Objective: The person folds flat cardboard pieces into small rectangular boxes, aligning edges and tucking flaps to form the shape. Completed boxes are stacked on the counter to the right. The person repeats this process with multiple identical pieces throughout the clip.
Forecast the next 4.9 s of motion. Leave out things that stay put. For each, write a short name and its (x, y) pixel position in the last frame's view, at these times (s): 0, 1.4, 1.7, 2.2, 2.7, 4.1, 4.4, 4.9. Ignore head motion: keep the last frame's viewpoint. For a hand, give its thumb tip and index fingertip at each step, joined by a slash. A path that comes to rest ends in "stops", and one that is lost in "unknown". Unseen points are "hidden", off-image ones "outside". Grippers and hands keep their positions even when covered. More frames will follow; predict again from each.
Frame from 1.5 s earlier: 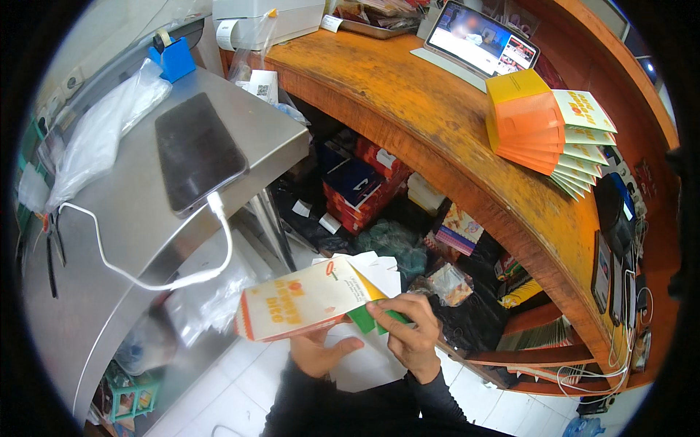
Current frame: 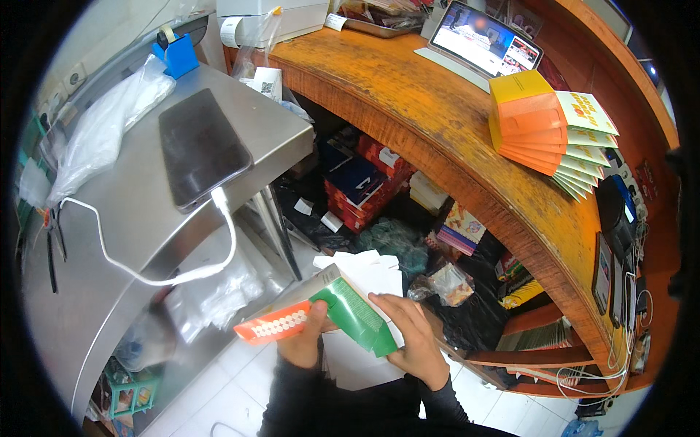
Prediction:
yellow, green and orange printed cardboard box: (334, 310) (382, 333) (384, 333) (389, 339) (397, 338) (353, 340) (342, 320) (325, 316)
left hand: (313, 302)/(317, 294) (362, 344)/(379, 334) (378, 349)/(376, 339) (369, 334)/(365, 326) (365, 342)/(362, 331) (344, 328)/(342, 319) (359, 333)/(359, 322) (344, 327)/(338, 308)
right hand: (379, 336)/(371, 295) (379, 355)/(405, 313) (402, 338)/(418, 307) (375, 339)/(376, 329) (368, 347)/(376, 319) (377, 322)/(376, 312) (368, 330)/(370, 319) (351, 353)/(341, 319)

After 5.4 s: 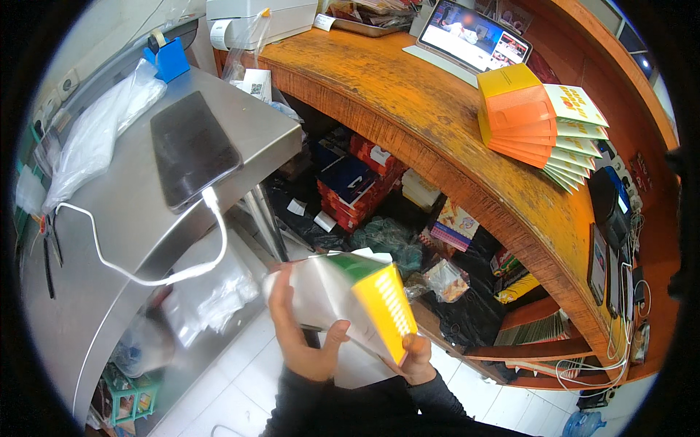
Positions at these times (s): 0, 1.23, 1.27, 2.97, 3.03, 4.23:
yellow, green and orange printed cardboard box: (350, 304) (568, 234) stops
yellow, green and orange printed cardboard box: (361, 369) (361, 369) (361, 369) (353, 323) (353, 322) (351, 317)
left hand: (348, 318)/(293, 273) (334, 312)/(319, 284) (335, 313)/(321, 285) (340, 314)/(328, 288) (340, 314)/(328, 287) (323, 311)/(313, 289)
right hand: (403, 338)/(371, 287) (559, 246)/(603, 246) (560, 250)/(601, 252) (371, 290)/(377, 273) stops

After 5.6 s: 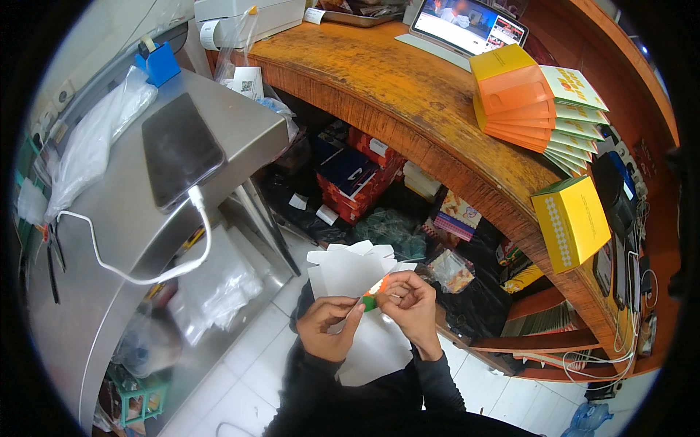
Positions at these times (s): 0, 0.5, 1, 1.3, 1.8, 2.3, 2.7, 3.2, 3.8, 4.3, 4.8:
yellow, green and orange printed cardboard box: (377, 317) (387, 317) (393, 314) (391, 310) (355, 328) (355, 305) (344, 318) (334, 302) (363, 296) (358, 295) (365, 272)
left hand: (359, 310)/(355, 312) (355, 317)/(351, 309) (357, 324)/(350, 316) (357, 321)/(354, 305) (314, 313)/(309, 310) (359, 347)/(343, 318) (347, 333)/(340, 317) (365, 343)/(351, 317) (349, 331)/(323, 303) (334, 313)/(328, 299) (339, 328)/(343, 310)
right hand: (377, 297)/(384, 281) (362, 313)/(367, 300) (353, 326)/(358, 307) (347, 335)/(354, 300) (397, 314)/(433, 282) (383, 335)/(366, 328) (393, 360)/(389, 342) (365, 339)/(367, 334) (389, 307)/(405, 308) (388, 314)/(390, 293) (402, 290)/(439, 272)

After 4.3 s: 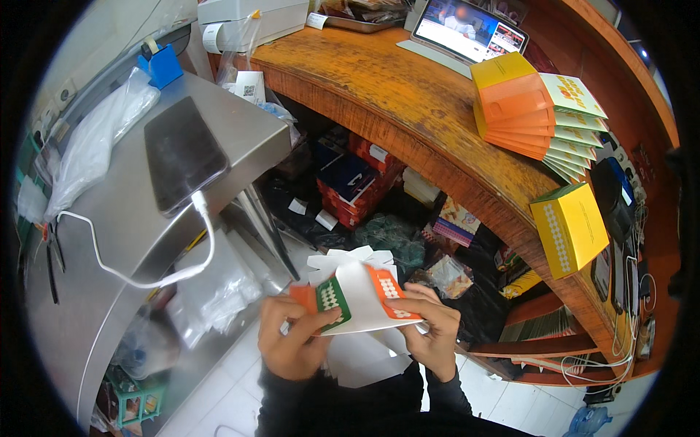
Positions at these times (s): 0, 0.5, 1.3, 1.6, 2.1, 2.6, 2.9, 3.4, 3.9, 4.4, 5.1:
yellow, green and orange printed cardboard box: (359, 300) (365, 278) (401, 280) (441, 302) (447, 312) (428, 349) (366, 347) (317, 331) (302, 291) (304, 318) (297, 313)
left hand: (334, 318)/(328, 304) (339, 333)/(344, 316) (356, 320)/(343, 323) (367, 324)/(363, 317) (364, 329)/(374, 316) (362, 346)/(360, 328) (350, 329)/(333, 312) (325, 322)/(313, 304) (351, 329)/(331, 295) (358, 323)/(347, 303) (353, 325)/(340, 304)
right hand: (388, 319)/(390, 299) (402, 296)/(438, 278) (391, 319)/(398, 308) (368, 334)/(381, 307) (370, 328)/(379, 300) (357, 341)/(362, 316) (369, 333)/(375, 312) (408, 305)/(399, 288) (386, 322)/(366, 307) (373, 330)/(377, 319) (364, 344)/(368, 331)

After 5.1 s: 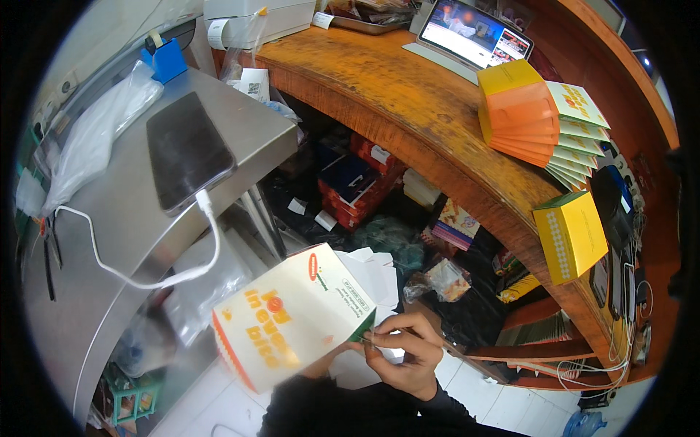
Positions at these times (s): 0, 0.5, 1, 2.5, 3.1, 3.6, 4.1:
yellow, green and orange printed cardboard box: (297, 315) (303, 304) (364, 312) (385, 333) (399, 327) (372, 333) (359, 299)
left hand: (353, 327)/(341, 306) (336, 318)/(327, 299) (327, 316)/(382, 335) (363, 335)/(356, 327) (358, 335)/(347, 328) (331, 323)/(316, 318) (365, 343)/(360, 326)
right hand: (366, 347)/(370, 333) (348, 352)/(342, 305) (415, 307)/(416, 277) (368, 345)/(376, 333) (363, 340)/(363, 318) (400, 321)/(414, 307) (372, 334)/(368, 320)

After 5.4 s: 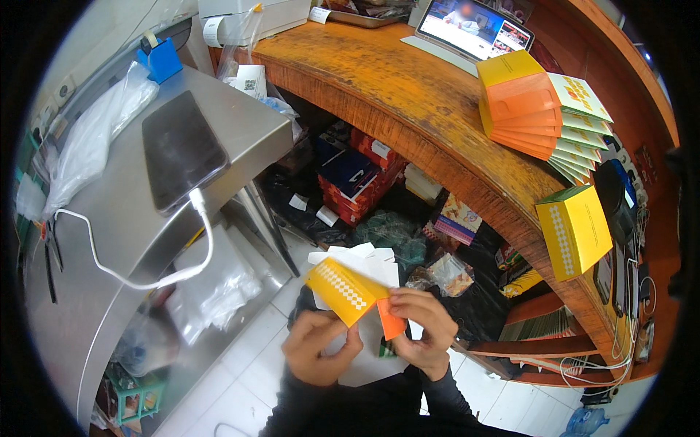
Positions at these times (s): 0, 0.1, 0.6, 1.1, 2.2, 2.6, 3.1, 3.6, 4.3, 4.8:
yellow, green and orange printed cardboard box: (355, 304) (348, 315) (343, 315) (317, 295) (520, 311) (582, 209) stops
flat cardboard box blank with white back: (372, 268) (372, 268) (372, 268) (372, 268) (372, 268) (372, 268) (372, 268) (372, 268) (364, 313) (371, 314)
left hand: (349, 327)/(348, 318) (351, 329)/(353, 320) (361, 343)/(358, 326) (343, 328)/(336, 317) (338, 320)/(306, 275) (358, 319)/(320, 273) (352, 319)/(317, 274) (359, 321)/(324, 276) (346, 314)/(316, 274) (320, 304)/(292, 272)
right hand: (383, 321)/(392, 307) (378, 327)/(383, 312) (371, 340)/(374, 334) (354, 355)/(343, 325) (465, 385)/(533, 324) (570, 241)/(596, 210) (571, 243)/(620, 233) (371, 267)/(382, 244) (375, 274)/(380, 258) (392, 272)/(396, 266)

